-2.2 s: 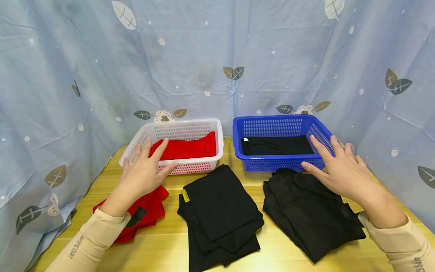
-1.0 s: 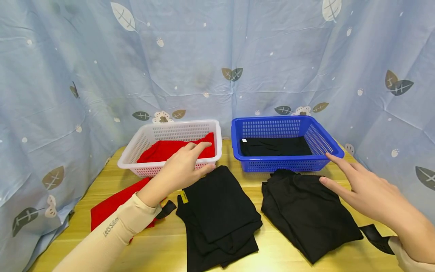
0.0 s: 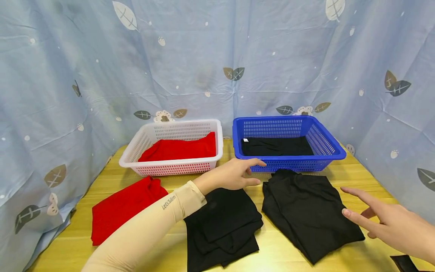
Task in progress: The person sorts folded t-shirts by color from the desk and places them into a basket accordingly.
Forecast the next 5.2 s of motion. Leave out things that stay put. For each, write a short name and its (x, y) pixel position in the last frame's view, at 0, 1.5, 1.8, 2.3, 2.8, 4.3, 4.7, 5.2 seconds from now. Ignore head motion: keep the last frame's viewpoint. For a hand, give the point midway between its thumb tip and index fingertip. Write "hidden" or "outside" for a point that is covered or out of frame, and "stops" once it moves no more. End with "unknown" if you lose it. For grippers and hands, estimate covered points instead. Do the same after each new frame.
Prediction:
folded black t-shirt: (309, 214) (307, 214) (311, 216) (312, 215) (313, 217) (319, 216) (322, 203) (316, 174)
left hand: (262, 175) (287, 189) (286, 194) (290, 186) (287, 197) (291, 195) (292, 183) (283, 160)
right hand: (342, 198) (334, 220) (337, 218) (338, 214) (336, 216) (338, 211) (344, 197) (338, 165)

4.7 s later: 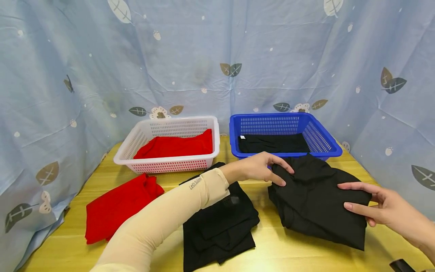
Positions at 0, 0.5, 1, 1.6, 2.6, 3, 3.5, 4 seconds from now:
folded black t-shirt: (318, 200) (313, 172) (300, 142) (288, 125) (284, 136) (283, 138) stops
left hand: (288, 180) (280, 157) (271, 134) (264, 121) (263, 140) (263, 144) (262, 145) (258, 145)
right hand: (340, 195) (335, 163) (321, 132) (302, 112) (292, 131) (291, 134) (294, 136) (295, 137)

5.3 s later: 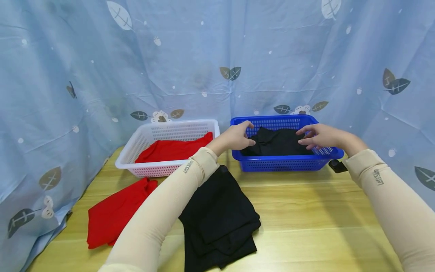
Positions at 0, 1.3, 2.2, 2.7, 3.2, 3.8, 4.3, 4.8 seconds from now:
folded black t-shirt with yellow tag: (219, 216) (219, 216) (218, 217) (220, 216) (230, 213) (244, 211) stops
left hand: (253, 135) (224, 162) (200, 194) (200, 197) (203, 202) (214, 220) (205, 206) (207, 197)
right hand: (296, 139) (270, 180) (242, 238) (243, 236) (258, 222) (271, 203) (275, 198) (267, 199)

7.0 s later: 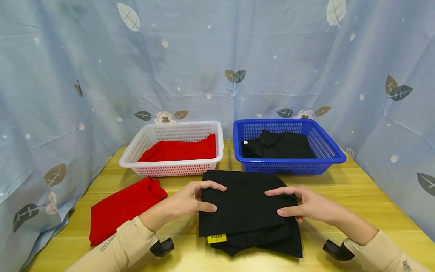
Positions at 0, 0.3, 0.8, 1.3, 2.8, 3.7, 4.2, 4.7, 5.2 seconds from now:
folded black t-shirt with yellow tag: (247, 211) (249, 207) (253, 196) (260, 178) (291, 132) (288, 135) (285, 141) stops
left hand: (220, 200) (220, 197) (223, 185) (230, 168) (261, 124) (263, 131) (261, 139) (259, 140) (260, 144)
right hand: (271, 204) (273, 201) (280, 192) (286, 173) (312, 124) (304, 128) (301, 138) (305, 142) (299, 144)

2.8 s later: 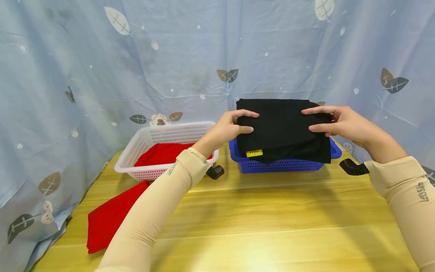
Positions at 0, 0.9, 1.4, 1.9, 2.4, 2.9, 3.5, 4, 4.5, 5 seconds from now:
folded black t-shirt with yellow tag: (283, 130) (281, 132) (280, 138) (280, 139) (278, 139) (278, 140) (274, 140) stops
left hand: (255, 122) (258, 129) (256, 138) (254, 138) (255, 142) (256, 145) (256, 142) (247, 135) (244, 137) (228, 137)
right hand: (305, 120) (298, 124) (297, 135) (301, 138) (294, 141) (294, 143) (294, 139) (290, 135) (277, 132) (263, 132)

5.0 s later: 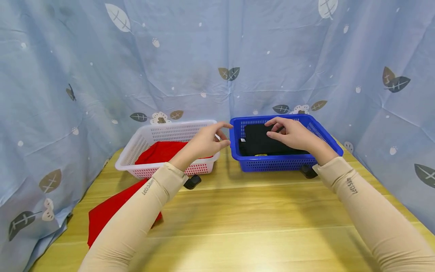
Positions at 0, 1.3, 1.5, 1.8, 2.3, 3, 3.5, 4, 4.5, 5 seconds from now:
folded red t-shirt: (113, 207) (113, 207) (113, 207) (113, 207) (113, 207) (113, 207) (126, 212) (127, 212) (128, 213) (136, 217)
left hand: (230, 136) (147, 164) (136, 172) (120, 184) (96, 200) (95, 218) (100, 219) (101, 220) (102, 221) (112, 222)
right hand: (264, 131) (209, 162) (200, 169) (189, 178) (170, 192) (152, 204) (153, 206) (152, 203) (156, 205) (165, 214)

